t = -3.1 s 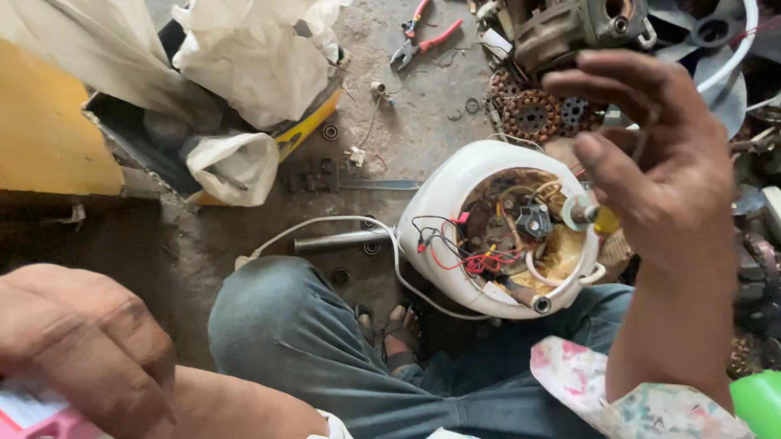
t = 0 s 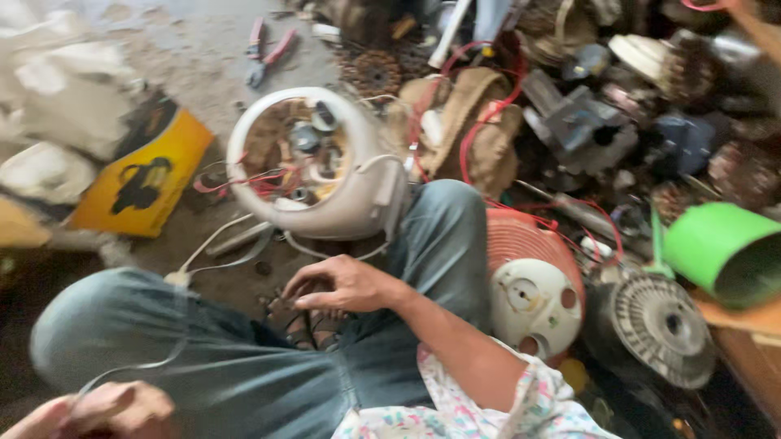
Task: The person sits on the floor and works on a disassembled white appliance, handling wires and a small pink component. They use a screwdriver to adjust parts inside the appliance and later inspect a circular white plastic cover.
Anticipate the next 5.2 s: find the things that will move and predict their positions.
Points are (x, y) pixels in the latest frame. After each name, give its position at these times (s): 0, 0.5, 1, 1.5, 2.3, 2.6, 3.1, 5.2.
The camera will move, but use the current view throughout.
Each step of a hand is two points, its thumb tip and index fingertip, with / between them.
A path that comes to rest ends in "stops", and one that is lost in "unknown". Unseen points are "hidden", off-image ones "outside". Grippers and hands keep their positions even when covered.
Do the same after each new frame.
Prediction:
pink and white thermostat with probe wire: hidden hidden (294, 425) (329, 333) (394, 316) (458, 300) (495, 302) (525, 338)
right hand: (299, 308)/(286, 298) (349, 298)/(338, 296) (320, 436)/(303, 360) (317, 354)/(319, 304) (387, 329)/(384, 304) (453, 302)/(447, 284) (506, 284)/(497, 281) (525, 346)/(521, 347)

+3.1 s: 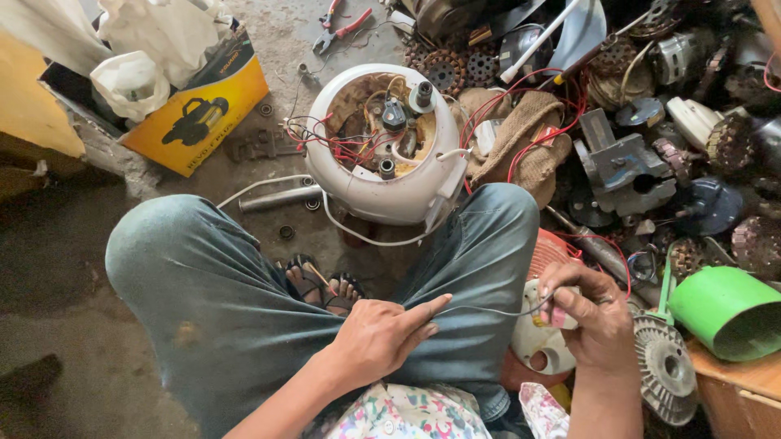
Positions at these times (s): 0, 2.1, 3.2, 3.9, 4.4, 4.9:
pink and white thermostat with probe wire: (555, 310) (560, 351) (463, 331) (465, 332) hidden hidden
yellow-handled screwdriver: hidden hidden (385, 313) (328, 339) (277, 362) (239, 393)
right hand: (567, 296)/(553, 292) (560, 357)/(553, 359) (327, 394)/(293, 378) (369, 392)/(349, 377) (161, 342)/(150, 367) (192, 311)/(194, 345)

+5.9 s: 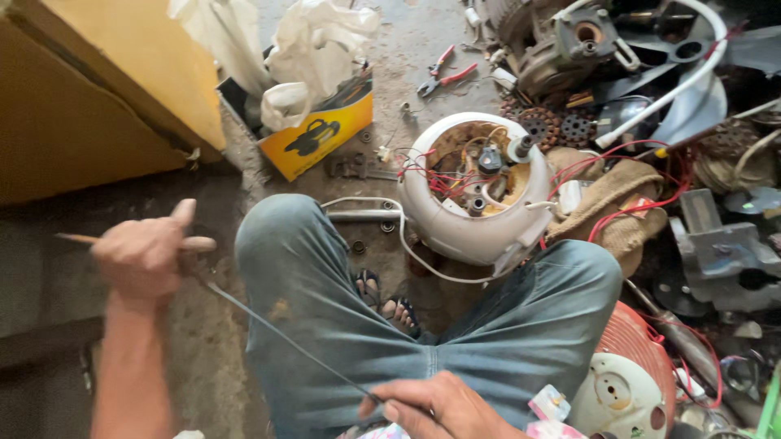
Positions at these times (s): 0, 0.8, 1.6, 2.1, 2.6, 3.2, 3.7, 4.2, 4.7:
pink and white thermostat with probe wire: (549, 404) (563, 382) (537, 404) hidden hidden hidden hidden (497, 403) (488, 373)
yellow-handled screwdriver: hidden hidden hidden (624, 372) (684, 360) (722, 350) (618, 380) (534, 405) (529, 377)
left hand: (208, 228)/(186, 199) (168, 213)/(159, 209) unknown
right hand: (396, 413)/(381, 409) (510, 405)/(492, 391) (516, 412)/(507, 386) (558, 416)/(530, 384) (601, 390)/(568, 363) (629, 370)/(602, 341) (525, 431)/(526, 417) outside/(463, 432) (457, 413)/(463, 400)

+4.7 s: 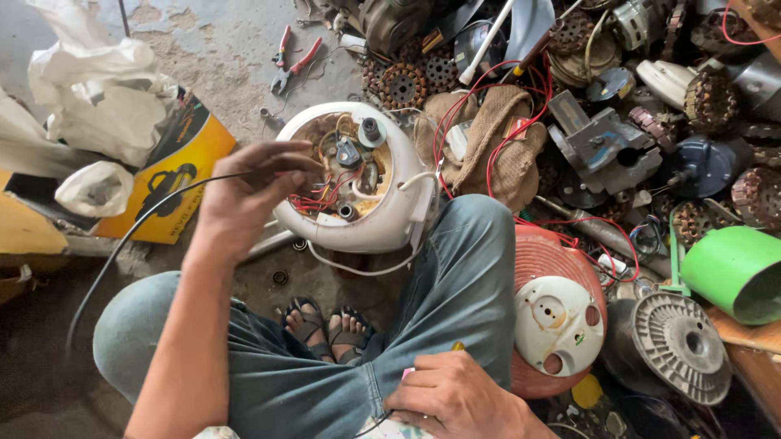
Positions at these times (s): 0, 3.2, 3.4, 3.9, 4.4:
pink and white thermostat with probe wire: (409, 374) (450, 372) (450, 372) (458, 382) (441, 357)
yellow-handled screwdriver: (458, 348) hidden hidden (693, 399) (693, 399)
round white plastic cover: (558, 324) (551, 330) (557, 332) (651, 328) (613, 308)
left hand: (300, 179)/(308, 150) (268, 330)/(251, 283) (372, 369)/(364, 313) (465, 392)/(459, 322) (447, 377)/(437, 302)
right hand: (398, 423)/(399, 408) (567, 365)/(592, 327) (576, 367)/(602, 331) (670, 372)/(685, 340) (644, 359)/(652, 315)

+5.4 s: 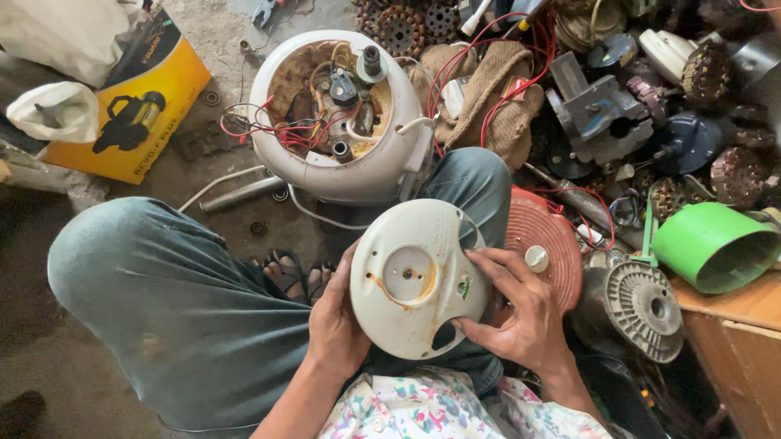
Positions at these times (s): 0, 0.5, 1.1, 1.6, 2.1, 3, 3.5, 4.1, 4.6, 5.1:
round white plastic cover: (419, 279) (415, 276) (420, 279) (413, 272) (411, 270) (418, 258) (419, 251) (415, 249) (421, 267) (425, 280)
left hand: (344, 264)/(375, 237) (377, 288)/(370, 239) (390, 298)/(375, 233) (389, 295)/(372, 234) (389, 298)/(371, 235) (393, 282)/(379, 226) (395, 270)/(382, 221) (393, 270)/(385, 230) (398, 288)/(393, 244) (406, 310)/(402, 256)
right hand: (460, 323)/(472, 252) (448, 323)/(467, 256) (454, 328)/(473, 263) (449, 317)/(461, 249) (451, 313)/(459, 245) (461, 300)/(464, 234) (464, 286)/(458, 222) (460, 285)/(453, 220) (463, 307)/(462, 241) (466, 320)/(470, 256)

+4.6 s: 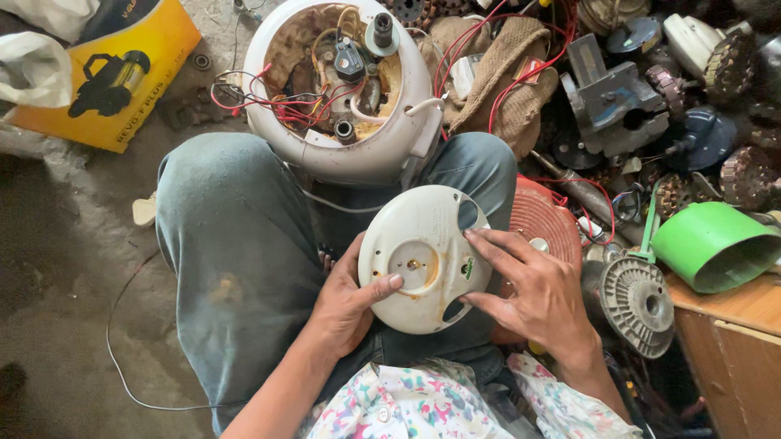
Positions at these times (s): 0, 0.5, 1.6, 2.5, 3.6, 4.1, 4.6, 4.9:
round white plastic cover: (425, 259) (428, 272) (413, 259) (407, 251) (405, 252) (436, 243) (468, 244) (438, 244)
left hand: (400, 281)/(396, 233) (407, 304)/(404, 246) (395, 294)/(384, 232) (386, 281)/(376, 229) (388, 279)/(379, 229) (369, 254)/(379, 219) (404, 245)/(412, 205) (403, 250)/(407, 217)
right hand: (465, 302)/(469, 234) (468, 316)/(476, 250) (451, 305)/(462, 237) (446, 283)/(454, 224) (445, 296)/(444, 217) (479, 292)/(498, 221) (509, 297)/(535, 224) (484, 293)/(492, 219)

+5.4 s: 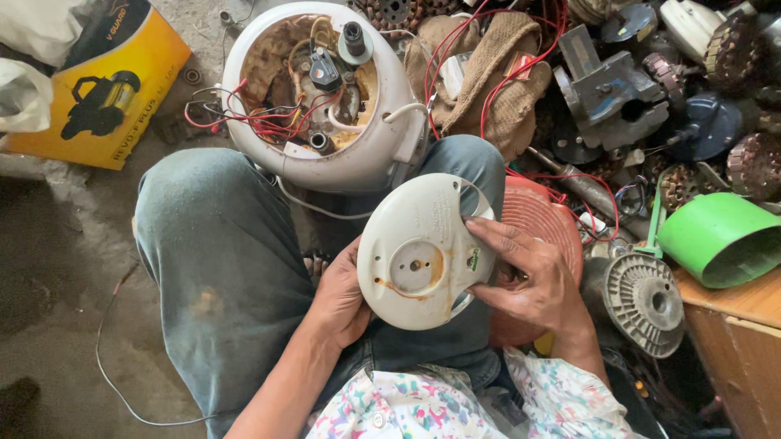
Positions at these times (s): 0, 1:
round white plastic cover: (426, 251) (416, 277)
left hand: (388, 257)/(398, 232) (378, 273)/(392, 261)
right hand: (478, 294)/(473, 226) (475, 311)/(455, 242)

